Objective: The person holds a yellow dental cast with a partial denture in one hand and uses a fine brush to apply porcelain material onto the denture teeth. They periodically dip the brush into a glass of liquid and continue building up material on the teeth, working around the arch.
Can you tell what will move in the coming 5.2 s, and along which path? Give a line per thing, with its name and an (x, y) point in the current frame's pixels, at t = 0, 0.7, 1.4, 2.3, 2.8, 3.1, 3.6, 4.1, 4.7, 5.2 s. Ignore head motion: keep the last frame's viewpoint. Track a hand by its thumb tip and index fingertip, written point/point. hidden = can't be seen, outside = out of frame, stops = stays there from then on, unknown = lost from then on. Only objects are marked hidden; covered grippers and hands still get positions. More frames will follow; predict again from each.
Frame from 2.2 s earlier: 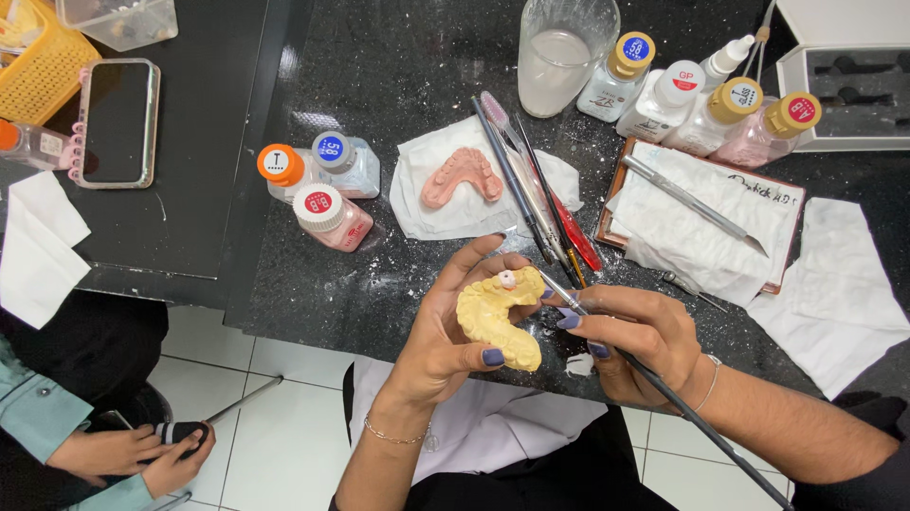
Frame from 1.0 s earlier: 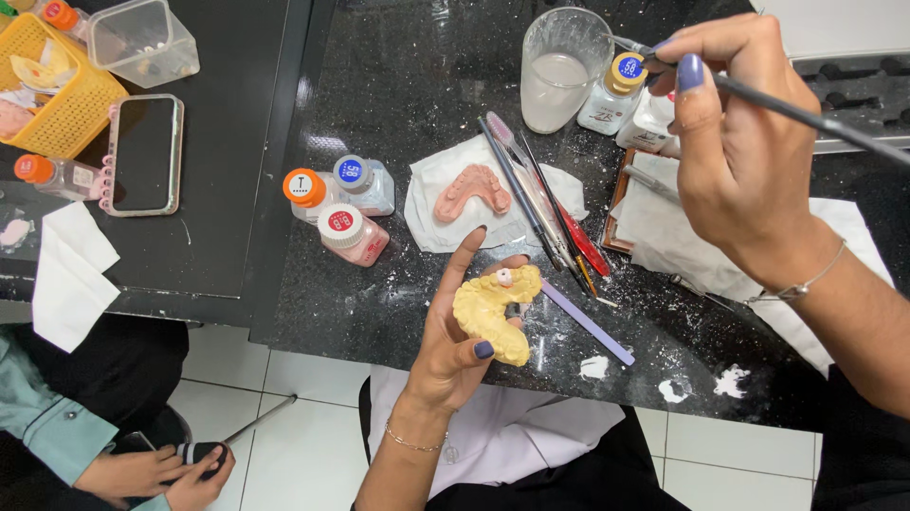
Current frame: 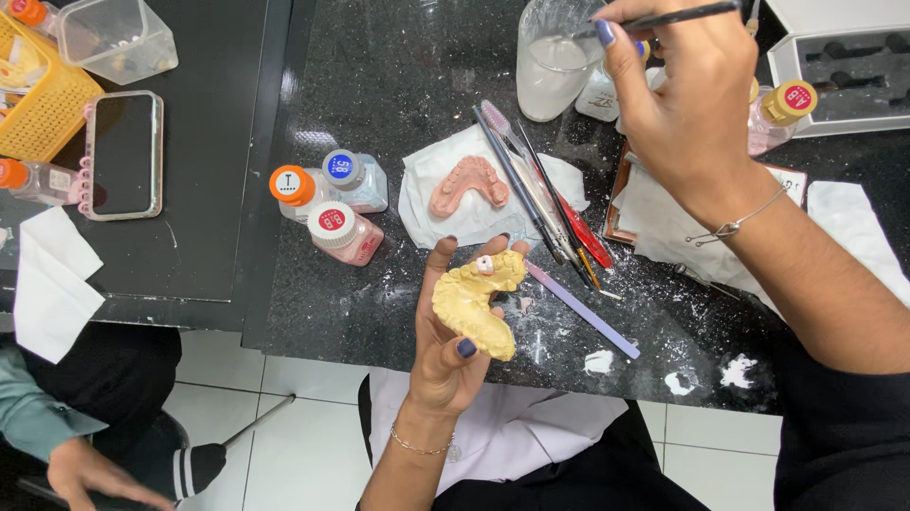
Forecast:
yellow dental cast: (466, 298) (460, 287) (445, 274) (439, 278) (443, 281) (444, 282) (436, 288) (576, 281) (455, 278) (438, 277)
black-handled fine brush: (657, 20) (643, 203) (680, 191) (653, 197) (633, 264) (632, 256) (621, 272) (706, 209) (706, 204) (670, 241)
left hand: (476, 345)/(456, 237) (462, 329)/(451, 234) (424, 320)/(438, 231) (416, 309)/(438, 232) (419, 320)/(443, 233) (415, 318)/(443, 235) (425, 337)/(426, 235) (571, 326)/(546, 188) (459, 316)/(442, 211) (406, 315)/(439, 213)
right hand: (625, 41)/(613, 37) (610, 200)/(606, 187) (642, 176)/(632, 181) (613, 189)/(611, 180) (585, 230)/(581, 219) (584, 228)/(578, 216) (586, 244)/(573, 217) (674, 185)/(658, 157) (673, 180)/(649, 159) (633, 214)/(616, 190)

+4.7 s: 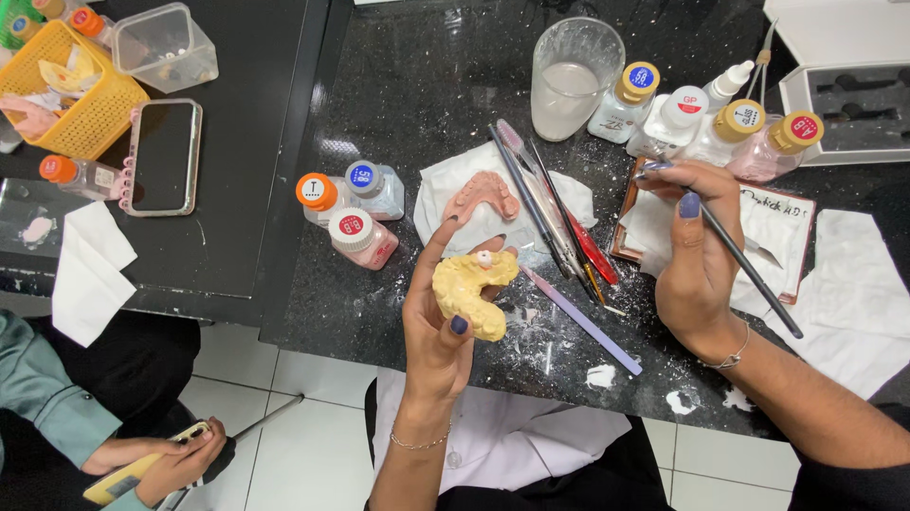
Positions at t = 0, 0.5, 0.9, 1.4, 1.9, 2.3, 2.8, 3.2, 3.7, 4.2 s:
yellow dental cast: (465, 287) (449, 285) (445, 281) (430, 265) (423, 274) (423, 283) (426, 290) (428, 286) stops
black-handled fine brush: (715, 227) (678, 262) (656, 270) (651, 277) (644, 286) (646, 292) (651, 273) (633, 264) (622, 268) (663, 257)
left hand: (466, 323)/(456, 222) (416, 320)/(453, 223) (413, 312)/(449, 226) (395, 264)/(433, 214) (384, 267)/(423, 206) (380, 281)/(429, 213) (382, 283)/(450, 222) (389, 277)/(451, 220) (388, 272)/(447, 225) (391, 270)/(450, 228)
right hand: (683, 201)/(661, 180) (643, 233)/(626, 209) (614, 239)/(602, 222) (605, 247)/(592, 225) (587, 263)/(577, 227) (590, 262)/(574, 235) (594, 249)/(605, 221) (581, 249)/(587, 239) (569, 256)/(573, 247) (607, 232)/(625, 219)

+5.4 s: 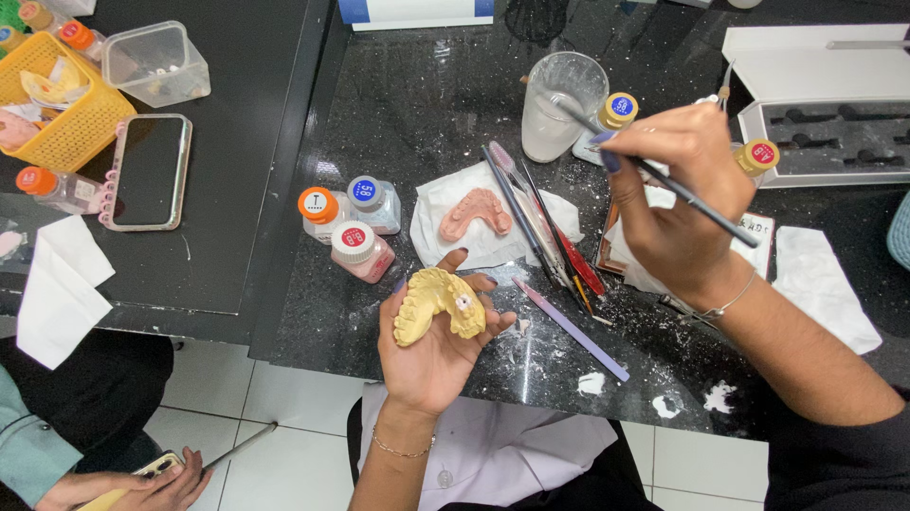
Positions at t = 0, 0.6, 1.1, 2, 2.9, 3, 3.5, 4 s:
yellow dental cast: (434, 295) (425, 294) (426, 295) (439, 315) (457, 333) (460, 333) (472, 333) (456, 316)
black-handled fine brush: (655, 173) (554, 214) (554, 234) (639, 297) (685, 315) (685, 316) (700, 309) (677, 380)
left hand: (402, 286)/(460, 252) (392, 282)/(450, 250) (391, 284)/(449, 249) (395, 304)/(475, 256) (413, 326)/(505, 278) (413, 330)/(504, 280) (449, 352)/(507, 278) (435, 336)/(475, 252)
right hand: (605, 149)/(616, 146) (543, 225)/(535, 207) (545, 243)/(525, 215) (558, 303)/(534, 284) (565, 342)/(553, 337) (559, 343)/(547, 337) (553, 340)/(548, 340) (573, 323)/(560, 300)

